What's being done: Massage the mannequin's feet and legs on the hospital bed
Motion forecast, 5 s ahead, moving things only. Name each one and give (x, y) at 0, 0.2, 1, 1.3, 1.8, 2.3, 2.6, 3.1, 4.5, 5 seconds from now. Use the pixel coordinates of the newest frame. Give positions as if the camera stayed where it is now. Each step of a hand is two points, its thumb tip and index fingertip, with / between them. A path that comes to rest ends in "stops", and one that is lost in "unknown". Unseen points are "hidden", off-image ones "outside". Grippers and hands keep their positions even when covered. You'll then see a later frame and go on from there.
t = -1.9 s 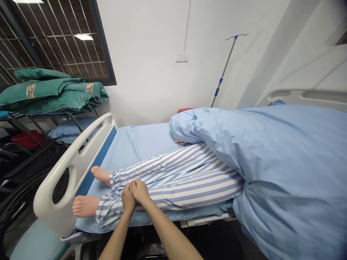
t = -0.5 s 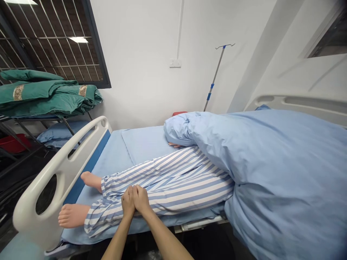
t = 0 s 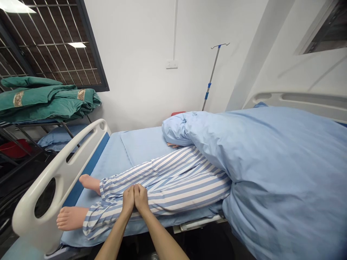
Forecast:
left hand: (133, 185)/(136, 191) (134, 184)/(136, 190) (136, 187)/(138, 195) (138, 188)/(141, 194) (144, 186)/(145, 193) (144, 186)/(146, 194) (145, 182)/(147, 189) (148, 184)/(150, 191) (159, 179)/(159, 188) (164, 183)/(166, 189)
right hand: (137, 185)/(133, 193) (138, 184)/(134, 192) (140, 186)/(138, 195) (141, 183)/(139, 193) (147, 184)/(145, 193) (147, 184)/(146, 193) (149, 181)/(147, 190) (151, 182)/(151, 191) (167, 179)/(166, 187) (167, 177)/(166, 185)

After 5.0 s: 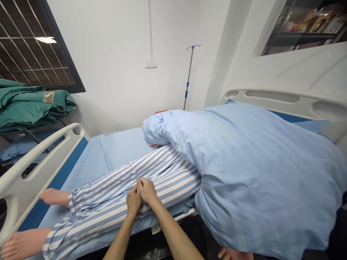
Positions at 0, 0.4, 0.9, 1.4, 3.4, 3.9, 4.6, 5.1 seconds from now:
left hand: (138, 186)/(141, 191) (142, 180)/(143, 188) (147, 182)/(149, 188) (152, 176)/(154, 184) unknown
right hand: (140, 180)/(139, 188) (146, 178)/(145, 187) (148, 177)/(148, 185) (155, 175)/(154, 182) (167, 170)/(166, 177) (169, 170)/(168, 177) (173, 167)/(173, 175) (181, 165)/(179, 172)

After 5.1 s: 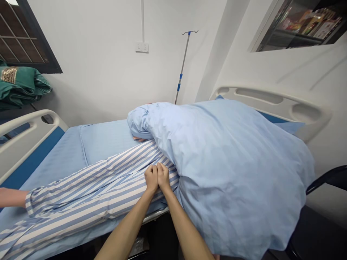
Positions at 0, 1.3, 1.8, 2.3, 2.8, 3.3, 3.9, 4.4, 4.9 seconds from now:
left hand: (155, 165)/(155, 173) (53, 205)/(49, 215) (38, 218)/(43, 220) (38, 220)/(45, 219) (36, 219)/(44, 216) (32, 216)/(40, 220) (33, 219)/(41, 219) (9, 214)/(13, 226) unknown
right hand: (159, 164)/(156, 171) (160, 165)/(161, 172) (154, 168)/(156, 174) (31, 216)/(38, 225) (25, 216)/(26, 226) (27, 215)/(26, 225) (18, 218)/(16, 230) (27, 213)/(21, 226) (17, 215)/(20, 224)

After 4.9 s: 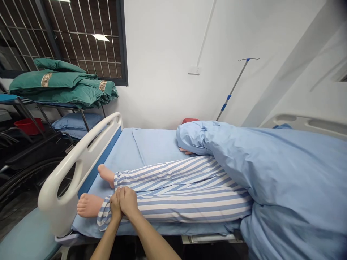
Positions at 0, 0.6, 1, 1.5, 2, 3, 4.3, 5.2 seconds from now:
right hand: (122, 187)/(120, 195) (132, 186)/(127, 194) (132, 187)/(127, 194) (134, 189)/(131, 195) (140, 184)/(136, 192) (142, 185)/(140, 193) (145, 186)/(145, 195) (148, 183)/(148, 192)

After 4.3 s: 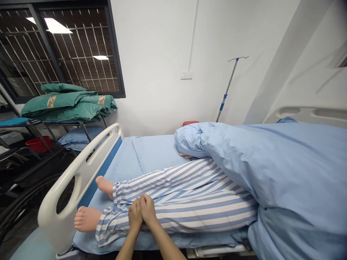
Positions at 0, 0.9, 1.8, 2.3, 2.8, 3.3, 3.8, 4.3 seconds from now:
right hand: (140, 196)/(141, 205) (144, 192)/(143, 202) (149, 191)/(147, 200) (150, 194)/(148, 203) (151, 194)/(149, 202) (155, 195)/(154, 204) (156, 195)/(156, 202) (162, 193)/(161, 202)

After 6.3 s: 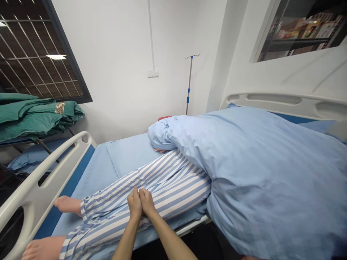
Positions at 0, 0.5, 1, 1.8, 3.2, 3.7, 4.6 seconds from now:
left hand: (135, 188)/(138, 199) (140, 191)/(146, 198) (143, 184)/(146, 194) (146, 180)/(149, 191) (155, 184)/(159, 189) (157, 179)/(159, 188) (160, 177)/(161, 186)
right hand: (141, 189)/(138, 198) (143, 187)/(142, 196) (147, 185)/(146, 194) (152, 183)/(150, 192) (156, 179)/(155, 188) (162, 179)/(159, 188) (165, 177)/(163, 186)

